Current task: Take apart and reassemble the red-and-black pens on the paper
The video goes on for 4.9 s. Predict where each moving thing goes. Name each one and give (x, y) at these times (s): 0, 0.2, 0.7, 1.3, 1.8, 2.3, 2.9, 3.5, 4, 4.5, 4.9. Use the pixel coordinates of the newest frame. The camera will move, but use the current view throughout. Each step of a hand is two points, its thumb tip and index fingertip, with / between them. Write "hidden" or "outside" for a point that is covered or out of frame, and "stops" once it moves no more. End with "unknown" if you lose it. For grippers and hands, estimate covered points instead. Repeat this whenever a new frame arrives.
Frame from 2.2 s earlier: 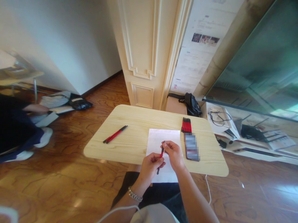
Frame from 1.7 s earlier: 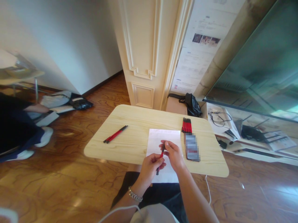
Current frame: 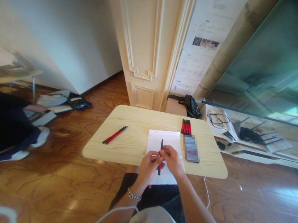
red-and-black pen: (161, 157) (159, 155) (158, 154) (176, 146) (179, 145) (180, 144) (175, 142) (167, 135) (164, 134) stops
left hand: (163, 158)/(160, 157) (161, 156)/(160, 155) (161, 156)/(158, 153) (157, 157)/(155, 151) (154, 155)/(152, 150) (151, 149)/(151, 145) (152, 147)/(154, 142) stops
right hand: (162, 151)/(162, 148) (162, 152)/(158, 152) (165, 153)/(164, 153) (187, 137)/(183, 138) (189, 135)/(185, 138) (190, 133)/(184, 135) (184, 130)/(177, 137) (177, 127)/(167, 132) (157, 133)/(157, 134) stops

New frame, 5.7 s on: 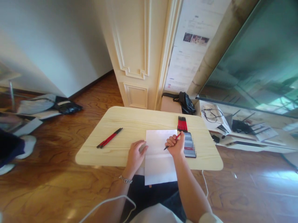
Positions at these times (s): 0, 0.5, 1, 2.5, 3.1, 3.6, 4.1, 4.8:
red-and-black pen: (173, 141) (183, 139) (187, 139) (186, 124) stops
red-and-black pen: (111, 138) (111, 138) (111, 138) (111, 138) (111, 138) (109, 140) (137, 143) (162, 148)
left hand: (147, 146)/(147, 142) (149, 148)/(149, 145) (174, 143)/(175, 140) (163, 145)/(161, 143) (123, 141)/(124, 139) (110, 141)/(110, 142) (138, 143)/(138, 141) (163, 151)/(163, 151)
right hand: (183, 132)/(176, 139) (187, 130)/(180, 133) (189, 140)/(187, 137) (187, 125)/(188, 125) (187, 127)/(186, 127) (174, 143)/(174, 142) (177, 148)/(175, 148) (179, 152)/(176, 152)

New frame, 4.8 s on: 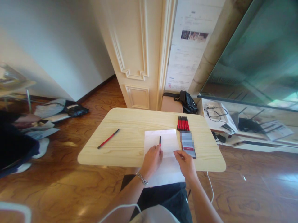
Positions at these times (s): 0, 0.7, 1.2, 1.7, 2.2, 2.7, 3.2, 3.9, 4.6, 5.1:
red-and-black pen: (160, 149) (159, 149) (160, 150) (159, 151) (160, 153) (158, 157) (157, 158) (157, 158) (155, 159) (154, 159)
left hand: (161, 151)/(161, 151) (145, 155)/(145, 156) (145, 155)/(145, 156) (154, 151)/(157, 151) (160, 151)/(161, 155) (159, 153)/(162, 160) (158, 153)/(161, 157) (158, 154)/(162, 153) stops
right hand: (176, 153)/(174, 152) (166, 153)/(164, 153) (157, 141)/(163, 141) (159, 140)/(158, 144) (161, 141)/(158, 144) (162, 142)/(159, 144) (161, 143)/(158, 145) (161, 144)/(158, 144) (159, 145)/(157, 143) (159, 143)/(156, 143)

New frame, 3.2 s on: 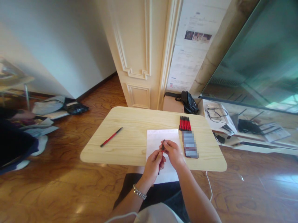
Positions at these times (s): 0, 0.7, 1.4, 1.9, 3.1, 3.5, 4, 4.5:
red-and-black pen: (161, 157) (161, 157) (159, 157) (158, 158) (154, 163) (158, 165) (155, 165) (157, 165)
left hand: (162, 152)/(165, 156) (162, 152)/(165, 152) (161, 152)/(164, 151) (161, 152)/(163, 153) (156, 155)/(158, 153) (160, 156)/(162, 155) (158, 155)/(159, 154) (160, 155)/(162, 154)
right hand: (165, 142)/(162, 144) (165, 143)/(161, 143) (162, 144)/(160, 142) (162, 142)/(160, 142) (158, 141)/(160, 143) (163, 140)/(161, 143) (163, 143)/(163, 145) (161, 148)/(160, 150)

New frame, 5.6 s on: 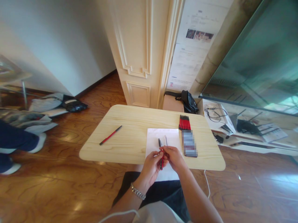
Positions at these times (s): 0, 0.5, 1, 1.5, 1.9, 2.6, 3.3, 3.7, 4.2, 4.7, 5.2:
red-and-black pen: (162, 159) (162, 162) (164, 159) (172, 147) (172, 144) (171, 143) (171, 141) (172, 140) (160, 152) (157, 153) (157, 152)
left hand: (163, 152)/(162, 155) (164, 154)/(162, 152) (164, 152)/(162, 152) (165, 153)/(164, 149) (159, 156)/(159, 153) (155, 156)/(156, 154) (162, 160)/(162, 159) (162, 155)/(163, 154) (162, 154)/(165, 152) (160, 153)/(162, 153) (161, 153)/(162, 150)
right hand: (165, 146)/(160, 149) (170, 141)/(169, 141) (173, 140)/(171, 141) (172, 146)/(172, 144) (171, 142)/(172, 143) (177, 148)/(174, 149) (170, 137)/(172, 139) (174, 136)/(172, 138) (164, 151)/(161, 150) (169, 141)/(167, 140) (169, 142)/(167, 140)

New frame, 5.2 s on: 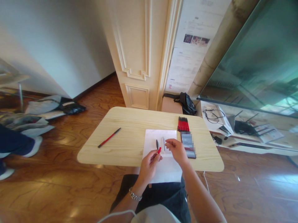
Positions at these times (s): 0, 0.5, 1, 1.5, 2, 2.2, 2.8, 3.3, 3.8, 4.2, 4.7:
thin pen ink refill: (164, 144) (164, 144) (164, 144) (164, 144) (164, 144) (164, 142) (165, 145) (163, 148) (158, 146) (157, 145) (162, 146)
left hand: (160, 155)/(161, 152) (161, 156)/(163, 154) (162, 158)/(164, 155) (163, 159)/(165, 157) (161, 159)/(162, 157) (160, 158)/(161, 156) (161, 158)/(163, 153) (162, 159)/(163, 155) (157, 157)/(159, 153) (156, 156)/(157, 152) (160, 157)/(161, 153)
right hand: (168, 144)/(166, 142) (168, 148)/(164, 147) (165, 150)/(164, 149) (165, 154)/(163, 152) (164, 140)/(166, 142) (166, 140)/(166, 142) (168, 140)/(167, 138) (163, 149)/(163, 152) (161, 143)/(160, 142) (162, 142)/(161, 143) (167, 138)/(165, 137)

